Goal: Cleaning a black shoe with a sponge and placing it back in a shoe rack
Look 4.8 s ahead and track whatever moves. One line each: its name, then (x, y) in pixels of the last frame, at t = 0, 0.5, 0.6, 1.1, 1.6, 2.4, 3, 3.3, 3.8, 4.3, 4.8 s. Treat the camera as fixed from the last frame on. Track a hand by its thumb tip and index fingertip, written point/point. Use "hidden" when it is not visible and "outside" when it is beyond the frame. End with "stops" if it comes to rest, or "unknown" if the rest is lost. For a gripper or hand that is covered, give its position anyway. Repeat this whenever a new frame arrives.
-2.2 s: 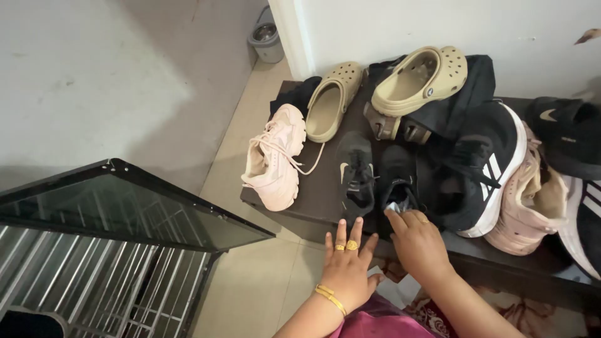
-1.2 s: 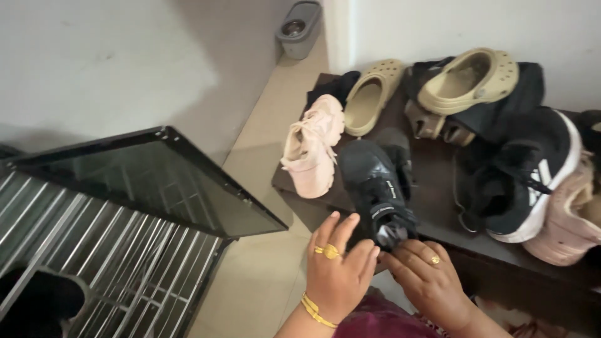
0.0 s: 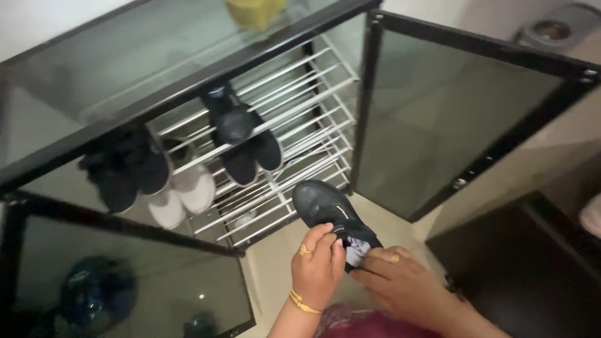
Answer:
black velcro-strap sneaker: (338, 221) (321, 246) (317, 245) (307, 259) (323, 223) (240, 114) (206, 101) (203, 91) (197, 95) (189, 99) (186, 105)
olive-yellow sponge: (255, 9) (255, 9) (255, 9) (255, 9) (255, 9) (255, 9) outside outside outside (125, 19) (121, 53)
left hand: (336, 242)/(336, 235) (324, 265)/(325, 256) (324, 269)/(321, 258) (293, 293)/(265, 247) (288, 282)/(252, 207) (247, 164)/(174, 149) (213, 143)/(141, 131) (198, 131)/(144, 126) (194, 137)/(142, 131) (194, 140)/(141, 132) (201, 146)/(143, 137)
right hand: (367, 284)/(353, 272) (343, 261)/(341, 241) (335, 263)/(326, 240) (328, 250)/(313, 250) (344, 201)/(337, 211) (320, 33)/outside (299, 49)/(306, 18) (293, 54)/(298, 12) (276, 69)/(276, 53) (253, 103)/(248, 80) (218, 132)/(211, 114)

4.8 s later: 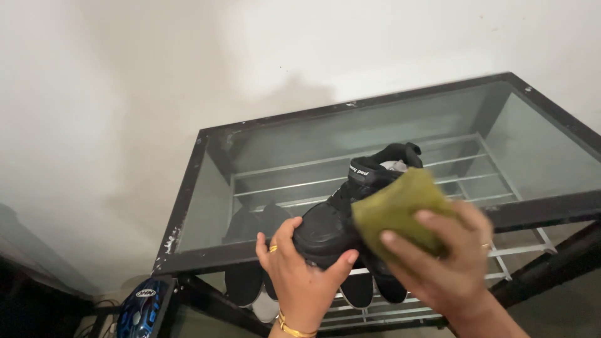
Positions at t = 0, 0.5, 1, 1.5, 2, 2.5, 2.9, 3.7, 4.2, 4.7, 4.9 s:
black velcro-strap sneaker: (352, 207) (361, 208) (367, 208) (364, 209) (368, 210) (368, 210) (367, 211) (372, 214) (367, 216) stops
olive-yellow sponge: (404, 216) (451, 182) (502, 196) (460, 222) (493, 217) (502, 213) (490, 205) (471, 199) (432, 213) (418, 188) (427, 178)
left hand: (357, 255)/(299, 224) (358, 259)/(298, 225) (356, 261)/(298, 228) (354, 261)/(295, 229) (356, 262)/(298, 228) (358, 261)/(298, 228) (363, 265)/(301, 231) (375, 272)/(320, 247) (378, 273)/(322, 250) stops
right hand: (384, 250)/(391, 237) (428, 201)/(432, 190) (464, 209)/(488, 203) (425, 254)/(441, 264) (457, 222)/(476, 219) (470, 221)/(478, 216) (450, 228)/(470, 222) (444, 226)/(469, 221) (415, 251)/(434, 253) (401, 210)/(412, 217) (418, 212)/(427, 202)

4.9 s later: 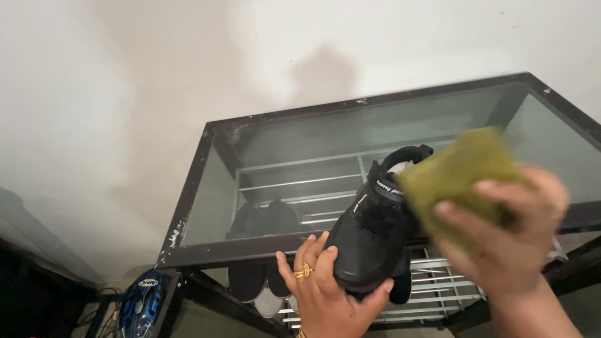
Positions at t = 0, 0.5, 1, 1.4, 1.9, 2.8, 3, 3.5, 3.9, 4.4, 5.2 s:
black velcro-strap sneaker: (377, 218) (377, 223) (377, 225) (372, 236) (369, 216) (384, 218) (384, 218) (385, 218) (385, 219) (378, 217) (403, 219)
olive-yellow sponge: (462, 188) (426, 166) (395, 150) (409, 185) (415, 239) (451, 236) (501, 221) (467, 248) (455, 266) (438, 232) (485, 248)
left hand: (391, 278)/(334, 253) (393, 279)/(336, 253) (393, 278)/(337, 253) (392, 278)/(336, 253) (392, 281)/(335, 255) (391, 281)/(333, 255) (391, 282)/(335, 254) (390, 283)/(333, 253) (390, 284)/(332, 254) (392, 282)/(334, 256) (403, 280)/(410, 274)
right hand: (434, 217)/(446, 207) (401, 204)/(404, 185) (396, 200)/(379, 174) (409, 234)/(390, 209) (408, 278)/(402, 263) (434, 264)/(448, 265) (467, 250)/(497, 245) (448, 276)/(463, 277) (437, 311)/(455, 302) (423, 264)/(434, 256) (465, 290)/(482, 254)

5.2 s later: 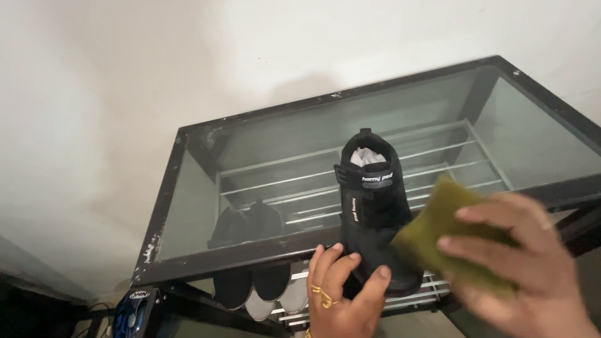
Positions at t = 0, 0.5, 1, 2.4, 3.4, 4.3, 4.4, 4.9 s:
black velcro-strap sneaker: (375, 212) (381, 214) (372, 211) (385, 215) (379, 215) (405, 218) (398, 218) (402, 210)
olive-yellow sponge: (453, 235) (500, 212) (436, 244) (497, 252) (468, 234) (544, 225) (497, 262) (497, 243)
left hand: (378, 274)/(384, 267) (376, 282)/(382, 270) (382, 269)/(386, 269) (370, 270)/(369, 256) (350, 269)/(354, 252) (397, 252)/(372, 202) (356, 202)/(352, 170) (372, 195)/(355, 196)
right hand: (437, 278)/(449, 241) (479, 245)/(487, 214) (416, 297)/(426, 246) (487, 290)/(507, 269) (450, 260)/(467, 246) (515, 259)/(537, 228) (491, 314)/(492, 271) (469, 278)/(484, 250)

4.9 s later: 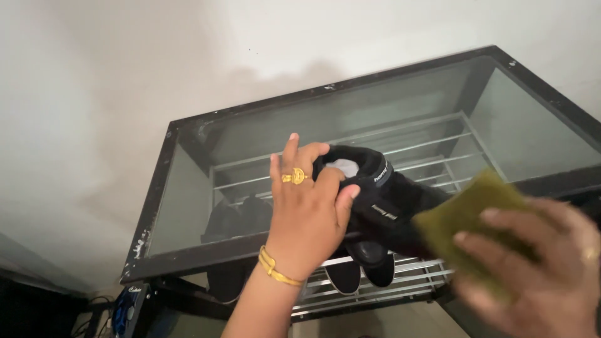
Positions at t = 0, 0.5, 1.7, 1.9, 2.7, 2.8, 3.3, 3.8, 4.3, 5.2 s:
black velcro-strap sneaker: (383, 200) (380, 193) (378, 190) (379, 189) (377, 188) (376, 187) (378, 189) (365, 185) (373, 187) (367, 187)
olive-yellow sponge: (477, 230) (507, 187) (458, 222) (498, 218) (493, 176) (463, 182) (498, 134) (429, 185) (444, 160) (421, 150)
left hand: (353, 186)/(337, 187) (353, 222)/(335, 206) (352, 228)/(330, 207) (352, 225)/(330, 206) (352, 225)/(326, 206) (351, 224)/(325, 207) (351, 224)/(325, 207) (352, 222)/(326, 205) stops
right hand: (451, 265)/(464, 237) (482, 200)/(501, 187) (440, 238)/(450, 235) (470, 241)/(496, 227) (471, 197)/(491, 181) (449, 207)/(460, 184) (481, 150)/(483, 135) (423, 232)/(424, 200) (425, 191)/(433, 166) (411, 186)/(418, 162)

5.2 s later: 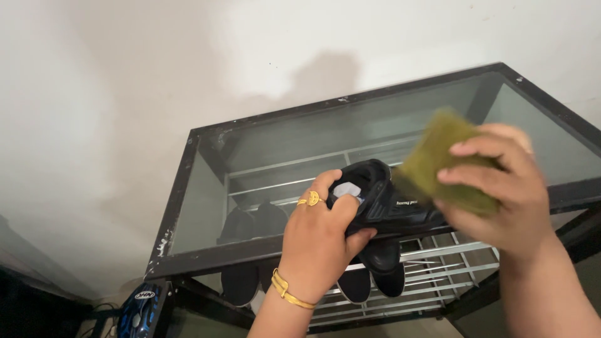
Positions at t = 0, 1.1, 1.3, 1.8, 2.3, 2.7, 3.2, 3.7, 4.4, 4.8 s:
olive-yellow sponge: (448, 164) (446, 145) (456, 151) (492, 184) (443, 221) (444, 241) (443, 253) (425, 263) (512, 187) (479, 163)
left hand: (369, 233)/(345, 212) (369, 234)/(345, 214) (368, 232)/(344, 215) (353, 242)/(323, 174) (357, 254)/(312, 173) (361, 257)/(318, 176) (366, 256)/(323, 180) (370, 257)/(331, 185) stops
right hand: (435, 200)/(446, 176) (441, 171)/(446, 147) (450, 177)/(447, 152) (463, 209)/(487, 190) (423, 263)/(442, 246) (423, 279)/(417, 283) (426, 301)/(416, 293) (399, 288)/(409, 286) (486, 210)/(514, 195) (465, 182)/(483, 163)

